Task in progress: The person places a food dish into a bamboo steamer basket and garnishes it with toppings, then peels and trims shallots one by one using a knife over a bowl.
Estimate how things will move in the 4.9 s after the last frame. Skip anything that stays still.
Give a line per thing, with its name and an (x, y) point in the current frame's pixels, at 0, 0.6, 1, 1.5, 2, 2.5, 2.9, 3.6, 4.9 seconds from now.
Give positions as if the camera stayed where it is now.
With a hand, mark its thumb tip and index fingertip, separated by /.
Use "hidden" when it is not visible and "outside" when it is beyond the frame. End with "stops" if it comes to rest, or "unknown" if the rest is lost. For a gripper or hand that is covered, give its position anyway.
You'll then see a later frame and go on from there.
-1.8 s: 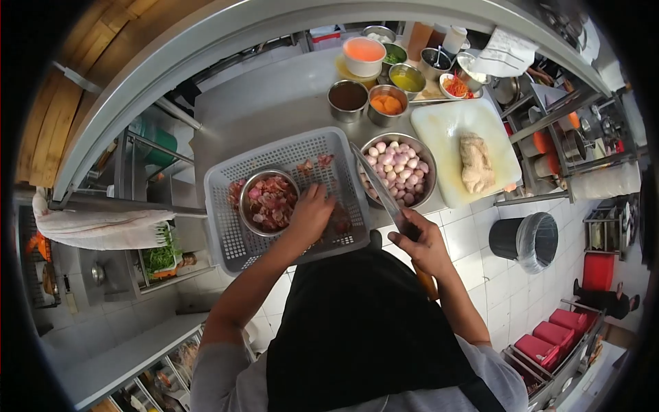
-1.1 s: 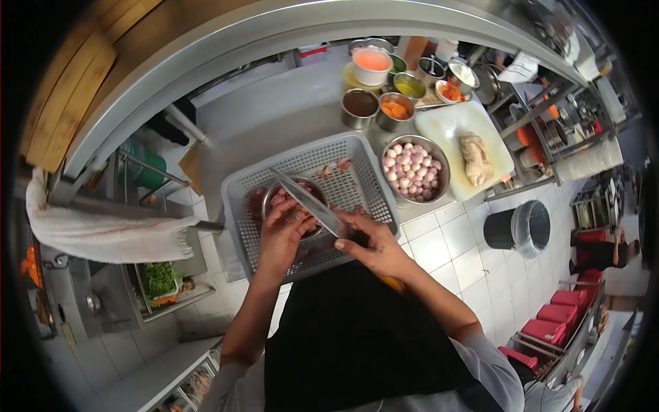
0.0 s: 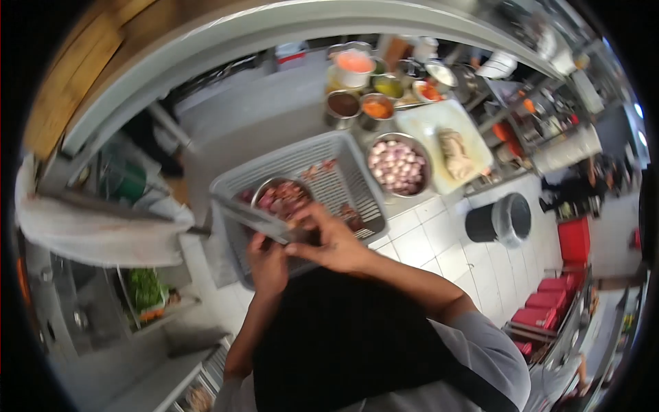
long knife with orange handle: (283, 232) (280, 210) (315, 224) (304, 221) (288, 226) (286, 225) (288, 226) (292, 234) (306, 227)
small purple shallot: hidden hidden (281, 218) (269, 218) (277, 229) (277, 229) (279, 229) (279, 233) (280, 217)
left hand: (285, 236)/(285, 223) (286, 224)/(283, 210) (275, 223)/(272, 210) (263, 222)/(264, 208) (271, 220)/(268, 202) (271, 221)/(269, 202) (274, 222)/(273, 207) (279, 225)/(274, 210) (279, 217)/(277, 205)
right hand: (292, 250)/(296, 218) (289, 220)/(293, 211) (295, 206)/(296, 204) (292, 217)/(291, 205) (292, 238)/(285, 209) (291, 241)/(285, 212) (289, 239)/(287, 216) (294, 245)/(286, 216) (302, 226)/(289, 209)

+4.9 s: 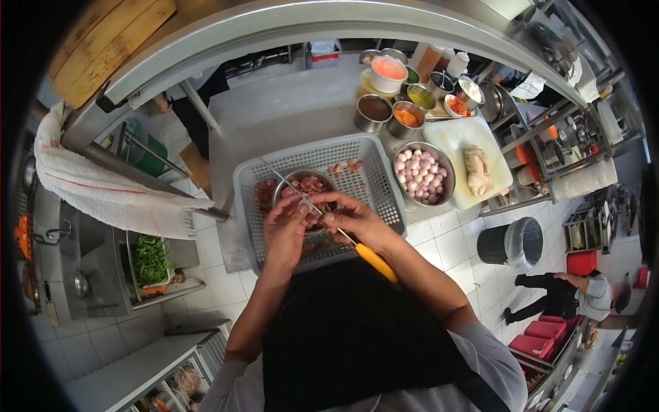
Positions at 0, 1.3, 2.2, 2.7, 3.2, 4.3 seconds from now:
left hand: (302, 208)/(302, 196) (298, 210)/(295, 198) (299, 208)/(295, 197) (296, 207)/(294, 199) (296, 207)/(292, 198) (289, 211)/(290, 195)

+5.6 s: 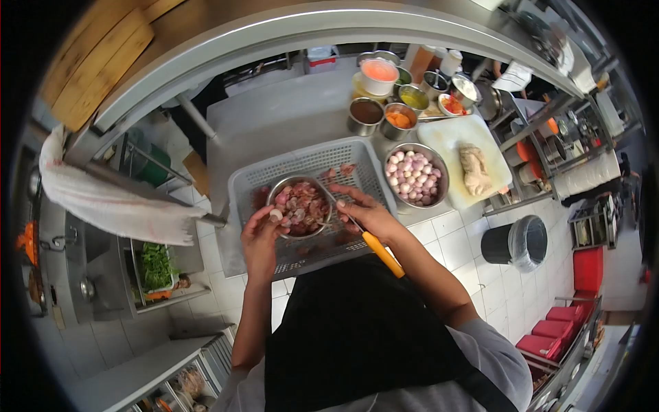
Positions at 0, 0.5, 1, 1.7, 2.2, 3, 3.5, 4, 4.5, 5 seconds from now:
long knife with orange handle: (352, 219) (475, 219) (477, 227) (347, 225) (304, 225) (329, 225) (327, 231) (314, 232) (322, 224) (313, 230)
small purple shallot: (276, 215) (406, 179) hidden hidden hidden hidden hidden hidden hidden hidden
small purple shallot: hidden hidden hidden (319, 222) (305, 220) (284, 217) (286, 218) (287, 220) (289, 221) (297, 228)
left hand: (274, 216)/(275, 207) (404, 179)/(403, 176) (374, 230)/(371, 225) (317, 218)/(311, 204) (290, 219)/(286, 206) (276, 222)/(276, 211) (301, 225)/(298, 211) (301, 233)/(297, 222) (286, 226)/(282, 211) (290, 222)/(287, 210)
right hand: (340, 206)/(332, 191) (479, 212)/(469, 199) (478, 214)/(465, 205) (355, 239)/(344, 206) (309, 239)/(305, 208) (313, 216)/(312, 208) (326, 241)/(320, 210) (314, 240)/(316, 217) (310, 209)/(311, 209) (312, 236)/(302, 209)

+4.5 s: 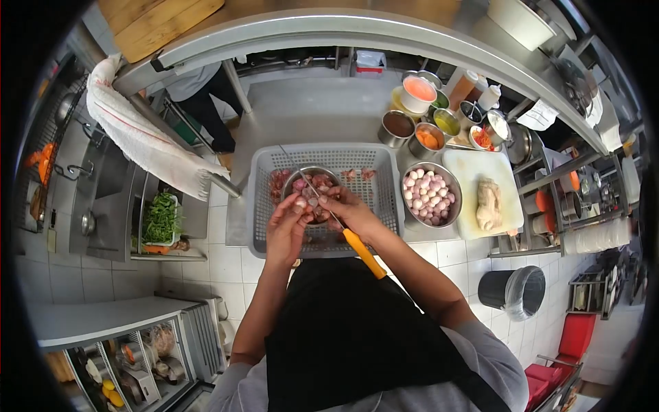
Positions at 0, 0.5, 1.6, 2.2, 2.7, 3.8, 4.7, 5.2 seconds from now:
small purple shallot: (301, 204) (307, 212) hidden (311, 210) (315, 208) (311, 213) (314, 204) (315, 208)
left hand: (297, 207)/(297, 193) (302, 205)/(302, 194) (302, 202)/(307, 188) (308, 206)/(310, 193) (313, 211)/(314, 198) (307, 211)/(309, 197) (305, 209)/(310, 197) (313, 210)/(309, 196)
right hand: (323, 197)/(325, 198) (319, 221)/(316, 195) (323, 226)/(320, 195) (329, 223)/(323, 199) (334, 224)/(329, 196) (329, 228)/(322, 203) (337, 224)/(324, 201) (337, 225)/(326, 200)

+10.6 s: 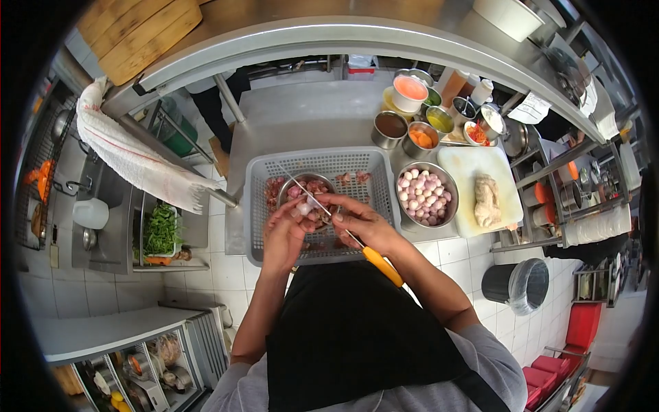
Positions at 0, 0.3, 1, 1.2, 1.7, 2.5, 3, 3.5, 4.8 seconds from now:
long knife with orange handle: (339, 222) (345, 220) (320, 223) (322, 223) (339, 216) (318, 222) (341, 214) (396, 229) (380, 232)
small purple shallot: (305, 208) (304, 211) (300, 212) (300, 213) (299, 208) (298, 218) (296, 210) (323, 195) hidden
left hand: (299, 213)/(301, 196) (303, 213)/(303, 198) (297, 213)/(294, 201) (296, 214)/(295, 201) (292, 210)/(298, 195) (294, 211)/(300, 199) (293, 214)/(295, 201) (323, 198)/(322, 189) (318, 205)/(320, 197)
right hand: (334, 218)/(319, 199) (338, 212)/(322, 193) (321, 232)/(312, 200) (322, 231)/(313, 203) (333, 216)/(324, 194) (319, 233)/(308, 202) (333, 211)/(324, 190) (389, 214)/(386, 193) (379, 234)/(372, 211)

